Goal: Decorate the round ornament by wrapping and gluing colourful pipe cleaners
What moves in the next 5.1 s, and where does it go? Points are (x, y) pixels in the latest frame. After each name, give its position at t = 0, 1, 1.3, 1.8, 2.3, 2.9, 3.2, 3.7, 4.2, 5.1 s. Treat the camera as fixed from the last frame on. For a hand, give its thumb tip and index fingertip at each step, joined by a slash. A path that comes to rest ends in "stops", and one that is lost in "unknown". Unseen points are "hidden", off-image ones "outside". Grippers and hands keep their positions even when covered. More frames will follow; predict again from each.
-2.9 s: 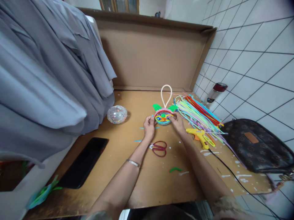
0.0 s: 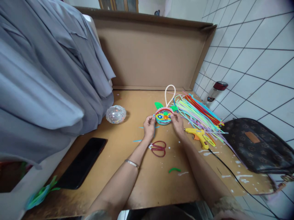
light blue pipe cleaner piece: hidden (155, 126) (154, 126) (154, 124) (155, 122) (157, 124) (159, 126) (159, 130) (167, 110) (165, 114)
left hand: (155, 116)/(155, 119) (154, 116)/(154, 118) (154, 116)/(153, 118) (153, 115)/(151, 118) (150, 112)/(147, 116) (156, 118)/(154, 120) (157, 116)/(157, 119) (162, 119)/(159, 122) (162, 112)/(159, 113) (161, 112)/(160, 115)
right hand: (171, 114)/(170, 114) (172, 114)/(172, 114) (173, 113)/(172, 113) (181, 114)/(179, 114) (167, 126)/(165, 125) (161, 136)/(160, 138) (161, 134)/(161, 137) (163, 132)/(162, 133) (180, 116)/(179, 114) (166, 117)/(170, 111)

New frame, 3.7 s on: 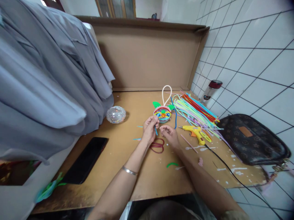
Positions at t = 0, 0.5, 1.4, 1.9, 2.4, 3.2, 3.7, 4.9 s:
light blue pipe cleaner piece: (156, 127) (164, 108) (162, 112) (161, 114) hidden hidden hidden (159, 114)
left hand: (159, 117)/(157, 120) (159, 111)/(156, 112) (158, 111)/(158, 113) (156, 113)/(155, 115) (157, 114)/(157, 115) (158, 114)/(158, 115) (158, 114)/(158, 115) (152, 112)/(151, 114)
right hand: (160, 129)/(160, 130) (177, 114)/(176, 112) (163, 116)/(168, 109) (160, 116)/(166, 109) (160, 117)/(166, 110) (160, 117)/(165, 109) (162, 115)/(166, 110) (163, 114)/(168, 110)

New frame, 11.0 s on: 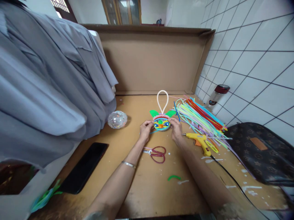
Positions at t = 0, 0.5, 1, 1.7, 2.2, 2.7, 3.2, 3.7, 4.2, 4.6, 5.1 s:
right hand: (169, 120)/(169, 120) (166, 120)/(170, 122) (168, 120)/(171, 122) (169, 120)/(171, 120) (173, 118)/(173, 120) (175, 114)/(173, 120) (174, 115)/(173, 119) (175, 116)/(174, 119) (174, 117)/(175, 119) (175, 117)/(175, 119) (181, 116)/(175, 118)

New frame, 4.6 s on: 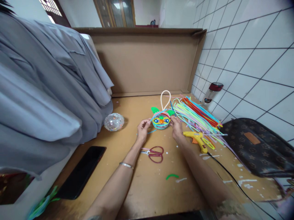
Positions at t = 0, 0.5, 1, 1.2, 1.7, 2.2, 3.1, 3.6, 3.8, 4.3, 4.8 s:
light blue pipe cleaner piece: (159, 113) (159, 118) (164, 131) (166, 136) (159, 135) (153, 144) (150, 146) (151, 147) stops
yellow hot glue gun: (197, 138) (197, 138) (197, 138) (197, 138) (196, 137) (193, 126) (175, 130) stops
left hand: (151, 121)/(150, 123) (153, 123)/(151, 125) (163, 135)/(162, 133) (166, 139)/(166, 138) (160, 135)/(159, 138) (155, 133)/(155, 133) (152, 130)/(151, 133) (153, 130)/(150, 135) (155, 131)/(152, 134) (156, 132)/(155, 133) (155, 132)/(155, 134)
right hand: (171, 117)/(171, 118) (176, 115)/(171, 117) (170, 129)/(169, 133) (168, 134)/(168, 138) (190, 139)/(201, 139) (189, 131)/(196, 130) (170, 133)/(175, 133) (171, 133)/(175, 135) (170, 133)/(175, 135) (170, 133)/(175, 134) (172, 132)/(176, 133)

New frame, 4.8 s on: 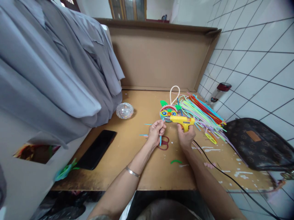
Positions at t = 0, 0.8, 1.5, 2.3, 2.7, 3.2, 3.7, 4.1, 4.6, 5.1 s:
yellow hot glue gun: (184, 122) (183, 122) (182, 122) (183, 122) (183, 121) (183, 121) (182, 122) (182, 122) (182, 121) (198, 127)
right hand: (179, 124)/(182, 126) (178, 124)/(181, 127) (178, 124)/(181, 127) (178, 124)/(182, 126) (178, 125)/(181, 126) (178, 125)/(181, 126) (177, 125)/(180, 126) (178, 125)/(181, 126) (178, 124)/(181, 125) (193, 129)/(199, 130)

